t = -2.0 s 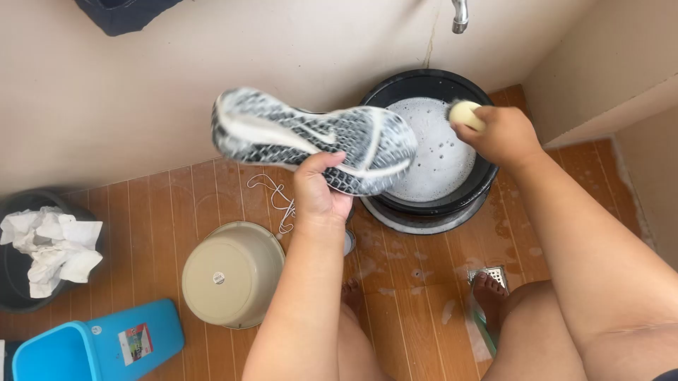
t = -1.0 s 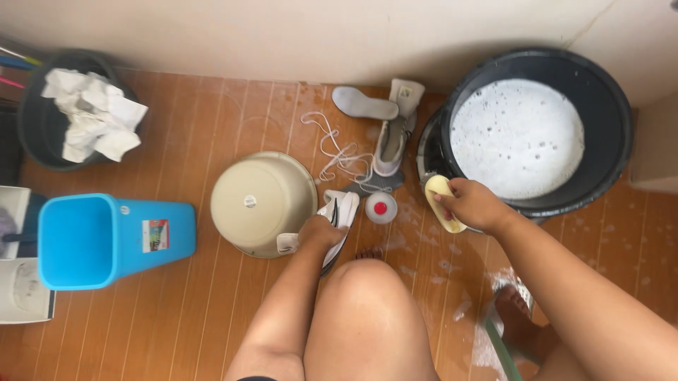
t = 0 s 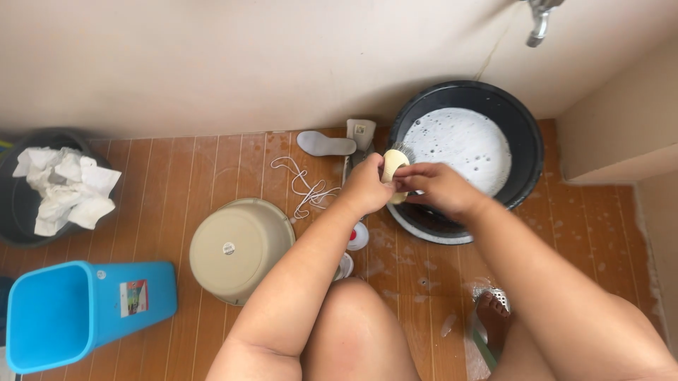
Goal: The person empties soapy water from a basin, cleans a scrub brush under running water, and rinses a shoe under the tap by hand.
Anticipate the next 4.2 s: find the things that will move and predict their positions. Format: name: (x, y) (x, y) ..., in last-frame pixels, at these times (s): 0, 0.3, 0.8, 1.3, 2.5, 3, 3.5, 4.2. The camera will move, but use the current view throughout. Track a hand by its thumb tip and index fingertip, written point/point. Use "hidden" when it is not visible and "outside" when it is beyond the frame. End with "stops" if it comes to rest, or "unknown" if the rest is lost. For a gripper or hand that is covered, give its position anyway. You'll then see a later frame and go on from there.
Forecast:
cream scrub brush: (395, 174) (395, 172) (380, 207) (412, 201) (570, 221) outside (527, 159) (394, 140)
black plastic basin: (466, 149) (466, 149) (448, 150) (478, 145) (568, 246) (672, 250) (590, 175) (462, 156)
left hand: (397, 181)/(386, 168) (405, 155)/(396, 146) (391, 174)/(381, 171) (428, 175)/(419, 165) (607, 245)/(601, 229) outside (544, 200)/(541, 177) (408, 147)/(387, 120)
right hand: (409, 181)/(397, 176) (477, 192)/(505, 171) (490, 193)/(514, 192) (534, 191)/(556, 181) (544, 299)/(542, 292) (548, 252)/(541, 243) (557, 238)/(549, 234) (506, 36)/(565, 10)

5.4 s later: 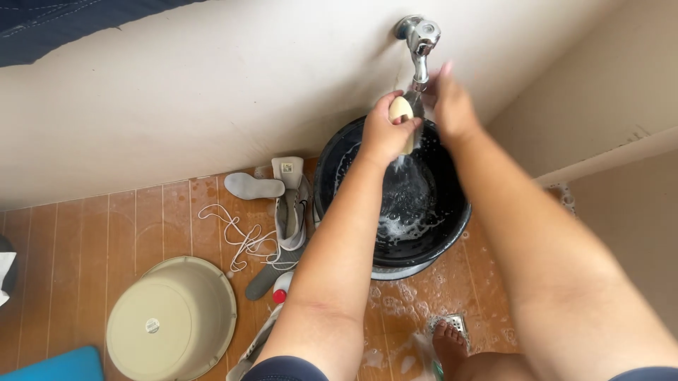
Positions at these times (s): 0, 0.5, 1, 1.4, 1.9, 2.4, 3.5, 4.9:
cream scrub brush: (406, 119) (401, 116) (423, 132) (414, 111) (422, 111) (433, 109) (427, 106) (409, 128)
left hand: (418, 123)/(402, 95) (412, 130)/(400, 102) (420, 88)/(412, 91) (445, 123)/(386, 89) (420, 110)/(427, 121) (420, 114)/(418, 117) (412, 102)/(388, 92) (411, 142)/(401, 141)
right hand: (448, 64)/(418, 80) (412, 94)/(398, 99) (440, 122)/(430, 120) (461, 118)/(432, 108) (434, 112)/(454, 101) (437, 113)/(434, 107) (423, 116)/(417, 104) (420, 107)/(435, 102)

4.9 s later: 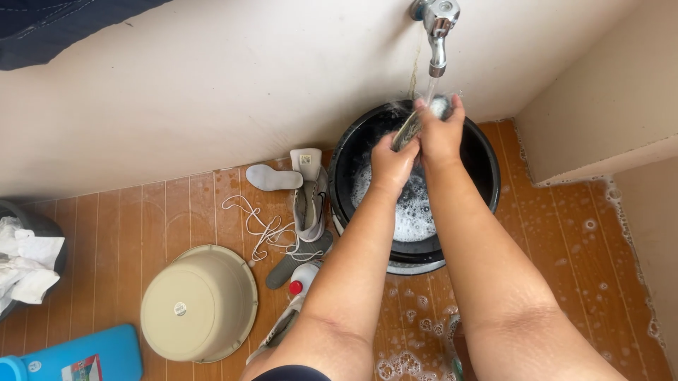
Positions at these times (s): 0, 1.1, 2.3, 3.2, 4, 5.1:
cream scrub brush: (420, 122) (407, 117) (421, 117) (400, 135) (434, 117) (190, 283)
left hand: (420, 136)/(411, 136) (403, 96)/(410, 114) (439, 102)/(409, 92) (408, 106)/(400, 107) (448, 100)/(430, 77) (200, 278)/(177, 266)
right hand: (430, 100)/(448, 95) (423, 98)/(408, 98) (432, 100)/(428, 83) (425, 85)/(420, 96) (458, 96)/(431, 97) (292, 227)/(311, 206)

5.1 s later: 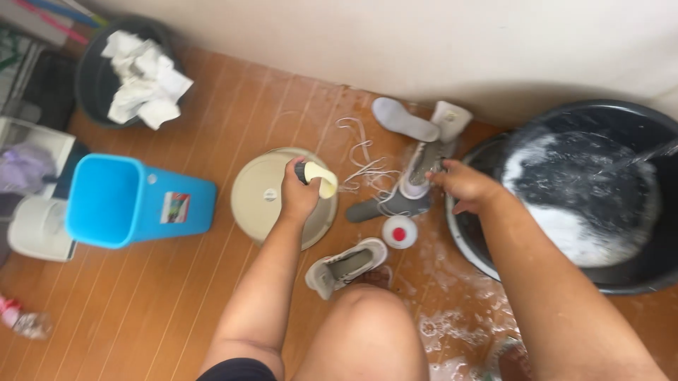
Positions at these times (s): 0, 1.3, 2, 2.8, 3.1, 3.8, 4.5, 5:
cream scrub brush: (316, 178) (271, 201) stops
black plastic basin: (593, 196) (591, 196) (622, 260) outside outside (590, 197) (586, 203) (586, 203)
left hand: (318, 178)/(304, 156) (502, 187)/(482, 150) (620, 233)/(606, 200) outside outside (520, 169)/(509, 157) (642, 122)/(652, 128) outside
right hand: (427, 176)/(446, 165) (530, 220)/(547, 196) (640, 316)/(635, 307) outside outside (670, 248)/outside outside/(664, 124) outside/(671, 107)

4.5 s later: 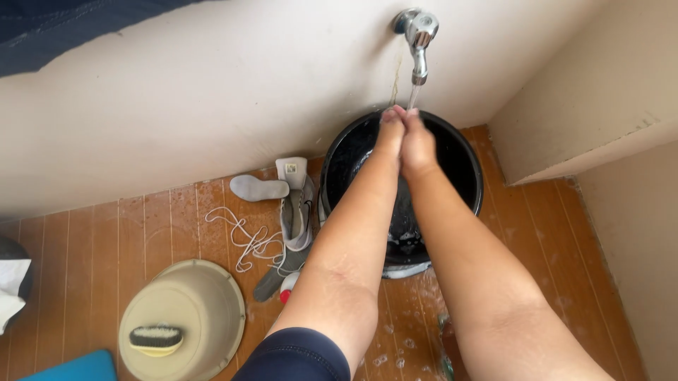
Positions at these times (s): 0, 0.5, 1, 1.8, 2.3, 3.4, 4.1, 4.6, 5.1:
black plastic basin: (403, 185) (403, 185) (393, 188) (434, 168) (410, 151) (422, 170) (434, 177) (395, 168) (513, 151)
left hand: (396, 111)/(408, 110) (404, 92)/(422, 102) (323, 203)/(316, 202) (368, 204)/(361, 191) (328, 172)/(323, 162) (341, 197)/(343, 194) (356, 193)/(352, 192) (329, 154)/(324, 135) (494, 221)/(501, 202)
right hand: (415, 112)/(398, 110) (422, 91)/(402, 94) (452, 171)/(463, 164) (497, 169)/(513, 163) (478, 177)/(484, 173) (494, 145)/(509, 151) (512, 150)/(528, 161) (448, 200)/(444, 212) (479, 196)/(455, 198)

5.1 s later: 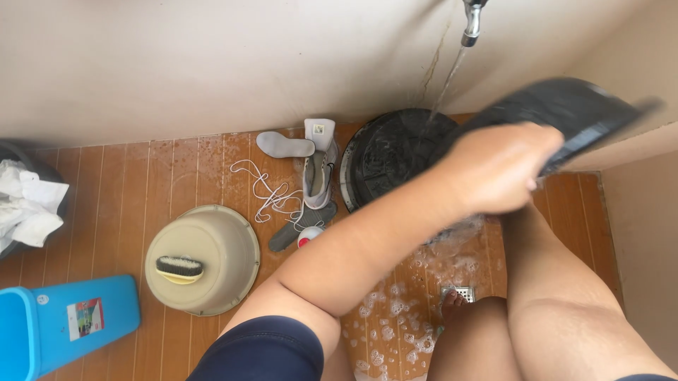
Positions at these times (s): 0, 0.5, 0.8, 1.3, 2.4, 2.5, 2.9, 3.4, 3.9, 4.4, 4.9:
black plastic basin: (551, 127) (519, 124) (442, 162) (424, 157) (424, 157) (424, 157) (418, 147) (549, 162) (554, 295) (565, 298) (565, 298)
white sneaker with raised tongue: (319, 169) (319, 169) (319, 169) (319, 169) (303, 160) (300, 156) (276, 145) (363, 129) (473, 165) (461, 145) (444, 86)
left hand: (526, 178)/(537, 159) (481, 140)/(496, 116) (383, 156)/(371, 152) (309, 151)/(304, 136) (310, 204)/(313, 192) (309, 191)/(306, 183) (266, 162)/(269, 170) (344, 128)/(341, 127) (419, 191)/(412, 168) (404, 191)/(410, 169) (406, 160)/(417, 151)
right hand: (505, 175)/(480, 175) (522, 164)/(492, 167) (519, 173)/(508, 187) (433, 146)/(467, 120) (438, 177)/(448, 163) (459, 167)/(487, 141) (484, 156)/(490, 147) (602, 164)/(616, 149) (572, 321)/(581, 322) (538, 202)/(533, 202) (423, 166)/(416, 163)

